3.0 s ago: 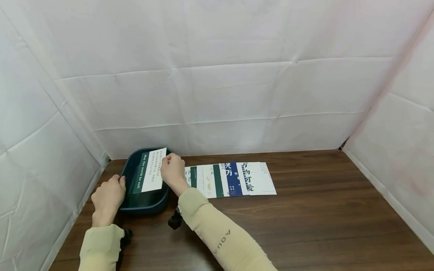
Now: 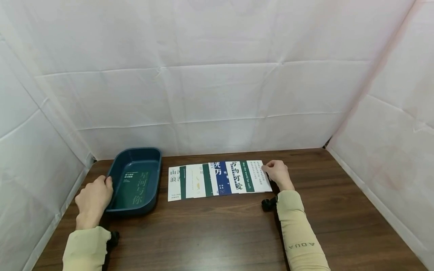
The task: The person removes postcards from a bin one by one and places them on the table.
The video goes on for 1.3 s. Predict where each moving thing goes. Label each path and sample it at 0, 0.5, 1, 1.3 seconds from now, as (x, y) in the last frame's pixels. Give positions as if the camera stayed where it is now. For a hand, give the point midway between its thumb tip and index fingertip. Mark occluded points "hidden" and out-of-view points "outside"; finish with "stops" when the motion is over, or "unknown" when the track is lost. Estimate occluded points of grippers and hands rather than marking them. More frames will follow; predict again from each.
right hand: (265, 166) (268, 165) (261, 157) (249, 155)

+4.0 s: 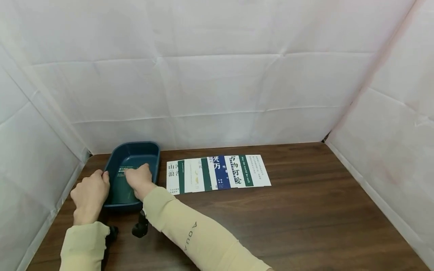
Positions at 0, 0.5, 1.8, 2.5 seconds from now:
green postcard with faint lettering: (123, 176) (122, 172) (119, 156) hidden

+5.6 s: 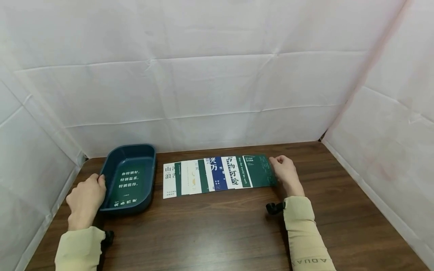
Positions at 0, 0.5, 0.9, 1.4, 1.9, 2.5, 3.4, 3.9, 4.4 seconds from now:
green postcard with white text: (128, 184) (128, 184) (128, 184) (128, 184) (127, 182) (119, 184) (118, 182) (115, 173) (111, 169)
right hand: (269, 159) (210, 166) (152, 187) (118, 176) (128, 176) (138, 170) (133, 174) (128, 171) (131, 159)

